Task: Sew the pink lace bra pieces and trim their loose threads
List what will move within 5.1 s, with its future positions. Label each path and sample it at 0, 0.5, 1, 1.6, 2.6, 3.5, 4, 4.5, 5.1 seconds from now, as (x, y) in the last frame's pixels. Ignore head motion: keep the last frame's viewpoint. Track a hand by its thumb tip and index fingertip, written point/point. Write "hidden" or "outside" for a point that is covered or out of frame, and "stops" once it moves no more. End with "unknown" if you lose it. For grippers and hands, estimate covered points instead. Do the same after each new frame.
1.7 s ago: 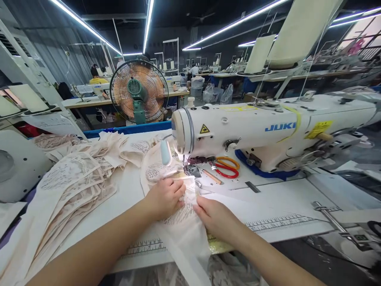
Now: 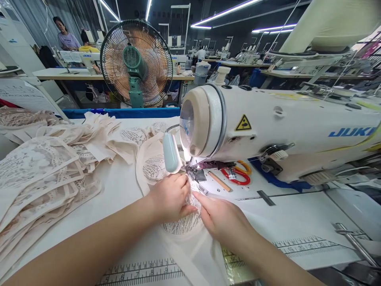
pink lace bra piece: (180, 220) (181, 217) (180, 211) (182, 205) (178, 193) (175, 173) (176, 166) (175, 164) (174, 161)
left hand: (197, 211)/(188, 189) (195, 206)/(187, 184) (186, 194)/(188, 185) (181, 234)/(184, 192) (173, 213)/(180, 180) (170, 189)/(170, 160) (169, 179)/(168, 156) (190, 223)/(190, 196) (192, 212)/(191, 186)
right hand: (206, 209)/(193, 193) (205, 206)/(193, 191) (204, 204)/(197, 191) (205, 214)/(197, 207) (199, 203)/(192, 190) (200, 202)/(192, 185) (206, 204)/(196, 192) (211, 233)/(199, 228) (214, 228)/(202, 224)

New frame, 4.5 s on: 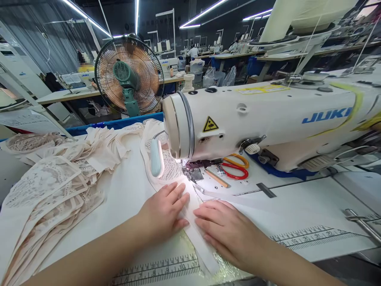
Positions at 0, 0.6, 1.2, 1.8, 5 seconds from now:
pink lace bra piece: (169, 168) (169, 165) (169, 164) (168, 159) (137, 202)
left hand: (189, 224)/(188, 197) (190, 213)/(188, 187) (195, 236)/(188, 227) (193, 229)/(199, 216) outside
right hand: (207, 231)/(196, 228) (210, 226)/(199, 223) (224, 233)/(208, 233) (218, 221)/(207, 222) unknown

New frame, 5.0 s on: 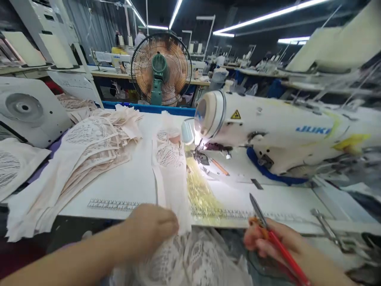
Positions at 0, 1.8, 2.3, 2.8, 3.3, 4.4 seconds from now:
pink lace bra piece: (169, 156) (183, 168) stops
pink lace bra piece: (193, 262) hidden outside outside outside outside
red and yellow scissors: hidden outside outside outside outside (157, 250)

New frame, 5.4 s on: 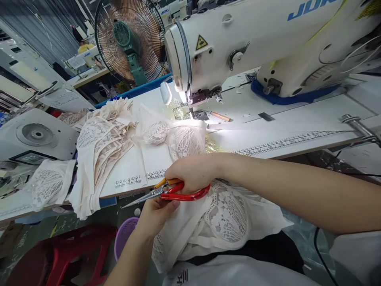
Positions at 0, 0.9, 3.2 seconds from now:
pink lace bra piece: (193, 222) (184, 228) (244, 225)
red and yellow scissors: (167, 189) (221, 219) (294, 216)
left hand: (179, 200)/(181, 192) (174, 199)/(179, 202) unknown
right hand: (183, 191)/(182, 187) (227, 244)/(239, 238) (283, 218)/(292, 218)

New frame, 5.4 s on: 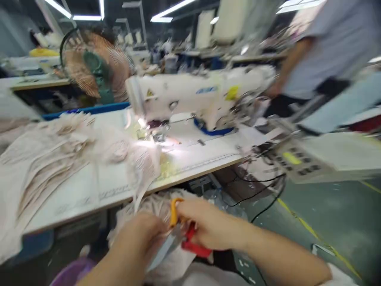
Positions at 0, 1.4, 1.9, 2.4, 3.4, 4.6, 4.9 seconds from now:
pink lace bra piece: (167, 258) (156, 262) (159, 258) (157, 252) (166, 243) (170, 247) (162, 256)
red and yellow scissors: (180, 232) (195, 222) (194, 222) (191, 212) (187, 220) (188, 221) (196, 224)
left hand: (166, 237)/(165, 242) (122, 245)/(119, 236) (134, 236)/(133, 238) (126, 216)/(128, 219) (170, 224)/(171, 229) (162, 229)/(161, 236) (127, 232)/(129, 228)
right hand: (183, 239)/(184, 235) (178, 228)/(186, 228) (176, 229)/(187, 228) (175, 223)/(184, 218) (179, 225)/(178, 222) (180, 227)/(183, 225) (181, 231)/(189, 232)

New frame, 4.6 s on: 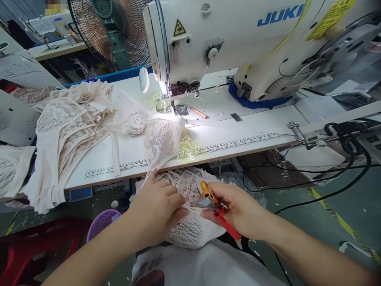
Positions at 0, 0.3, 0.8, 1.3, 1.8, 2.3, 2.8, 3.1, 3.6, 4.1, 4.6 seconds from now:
pink lace bra piece: (190, 227) (181, 234) (174, 244) (182, 242) (172, 228) (186, 232) (187, 233) (184, 230) (182, 226) (182, 229) (172, 223)
red and yellow scissors: (214, 206) (223, 210) (228, 212) (233, 214) (221, 202) (235, 189) (221, 176) (215, 175) (216, 202) (218, 201) (212, 202)
left hand: (182, 208)/(180, 213) (146, 205)/(148, 201) (149, 214)/(145, 211) (152, 216)/(150, 213) (159, 189)/(159, 180) (189, 197)/(190, 172) (198, 197)/(199, 194) (199, 197)/(196, 203) (193, 190)/(188, 194) (192, 189)/(187, 192) (172, 192)/(170, 193)
right hand: (203, 210)/(207, 209) (204, 213)/(212, 216) unknown

